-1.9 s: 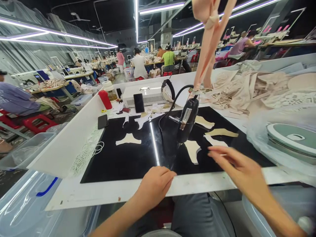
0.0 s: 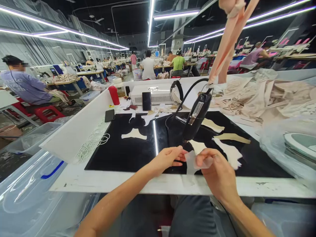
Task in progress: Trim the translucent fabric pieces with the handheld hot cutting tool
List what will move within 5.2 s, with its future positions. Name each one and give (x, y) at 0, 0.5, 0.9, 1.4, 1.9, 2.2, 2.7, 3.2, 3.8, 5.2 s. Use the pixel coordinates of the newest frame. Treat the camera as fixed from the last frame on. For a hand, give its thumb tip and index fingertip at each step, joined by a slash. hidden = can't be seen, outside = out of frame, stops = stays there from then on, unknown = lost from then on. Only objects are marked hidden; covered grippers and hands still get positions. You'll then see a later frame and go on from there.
translucent fabric piece: (196, 161) (159, 165) (155, 163) (157, 159) (159, 157) stops
translucent fabric piece: hidden hidden hidden hidden (230, 151) (230, 151) (231, 151) (249, 137) (193, 164) (160, 162)
left hand: (183, 148)/(189, 156) (160, 157)/(159, 157) (154, 155)/(154, 156) (154, 149)/(156, 147) (150, 144)/(149, 143) (150, 144)/(149, 143) (150, 144)/(149, 143) (149, 144)/(149, 143) (161, 151)/(165, 149) (150, 159)/(145, 165)
right hand: (212, 155)/(201, 156) (174, 165)/(173, 162) (170, 166)/(170, 167) (174, 163)/(173, 163) (244, 162)/(240, 161) (232, 158)/(230, 160) (241, 154)/(237, 156) (260, 133)/(256, 136) (203, 155)/(200, 164) (172, 159)/(175, 166)

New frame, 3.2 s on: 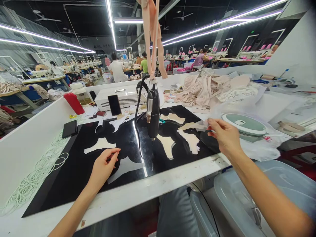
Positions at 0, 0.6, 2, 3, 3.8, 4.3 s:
translucent fabric piece: (200, 125) (157, 165) (128, 172) (128, 171) (129, 171) (126, 181)
left hand: (119, 153)/(120, 151) (126, 159)/(131, 155) (114, 173)/(112, 181) (111, 175)/(111, 177) (109, 175)/(109, 175) (119, 182)/(122, 181)
right hand: (206, 120)/(205, 123) (163, 153)/(164, 162) (141, 164)/(146, 169) (143, 169)/(146, 171) (149, 171)/(149, 171) (145, 176)/(146, 159)

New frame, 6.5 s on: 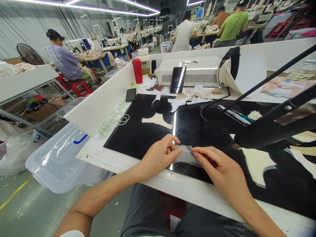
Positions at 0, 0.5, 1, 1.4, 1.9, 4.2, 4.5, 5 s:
translucent fabric piece: (185, 155) (182, 155) (182, 154) (182, 154) (183, 147) (194, 164) stops
translucent fabric piece: (185, 157) (183, 157) (182, 156) (182, 156) (183, 149) (196, 166) stops
left hand: (182, 152)/(180, 146) (179, 153)/(176, 156) (179, 153)/(177, 156) (179, 152)/(176, 155) (187, 161)/(185, 159) (195, 172)/(190, 158) (193, 174)/(188, 161) (194, 173)/(190, 161)
right hand: (196, 155)/(191, 154) (192, 157)/(187, 150) stops

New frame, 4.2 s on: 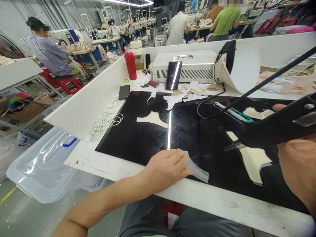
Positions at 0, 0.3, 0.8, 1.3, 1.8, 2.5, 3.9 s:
translucent fabric piece: (193, 166) (192, 166) (192, 166) (192, 166) (192, 166) (191, 166) (179, 145)
translucent fabric piece: (194, 167) (193, 167) (193, 167) (192, 167) (192, 167) (192, 167) (179, 145)
left hand: (193, 174)/(188, 159) (191, 175)/(185, 161) (192, 175)/(187, 162) (191, 173)/(186, 162) (192, 174)/(186, 162) (193, 174)/(186, 161) (199, 167)/(192, 162)

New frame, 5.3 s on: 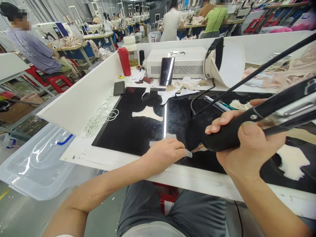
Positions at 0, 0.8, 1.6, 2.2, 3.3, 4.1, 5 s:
translucent fabric piece: (171, 137) (171, 137) (171, 137) (178, 145) (168, 144) stops
translucent fabric piece: (171, 137) (171, 137) (171, 137) (179, 146) (168, 144) stops
left hand: (181, 153)/(184, 156) (185, 156)/(186, 154) (184, 156)/(186, 155) (175, 154)/(178, 150) (153, 143)/(154, 142) (154, 144)/(154, 138) (146, 136)/(153, 135)
right hand: (232, 122)/(253, 106) (230, 125)/(255, 110) (229, 124)/(252, 114) (226, 128)/(245, 109) (162, 110)/(181, 98) (160, 109)/(178, 96) (161, 111)/(176, 99)

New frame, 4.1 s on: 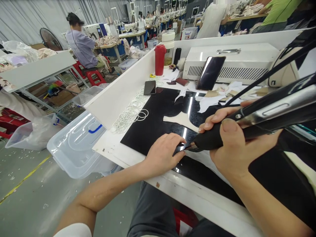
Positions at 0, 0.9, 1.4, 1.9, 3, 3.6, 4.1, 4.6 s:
translucent fabric piece: (203, 159) (202, 157) (205, 153) (203, 154) (205, 155) (201, 157) (199, 154) (203, 150)
translucent fabric piece: (203, 159) (202, 157) (205, 153) (203, 154) (205, 155) (201, 157) (199, 154) (203, 150)
left hand: (184, 152)/(186, 146) (177, 143)/(185, 143) (184, 150)/(186, 151) (192, 155)/(198, 152) (193, 170)/(206, 147) (194, 173)/(206, 148) (194, 173)/(206, 148) (187, 154)/(187, 156)
right hand: (217, 119)/(247, 107) (216, 121)/(243, 109) (249, 134)/(290, 119) (287, 132)/outside (237, 117)/(267, 106) (234, 124)/(267, 112) (227, 135)/(260, 122) (264, 124)/outside

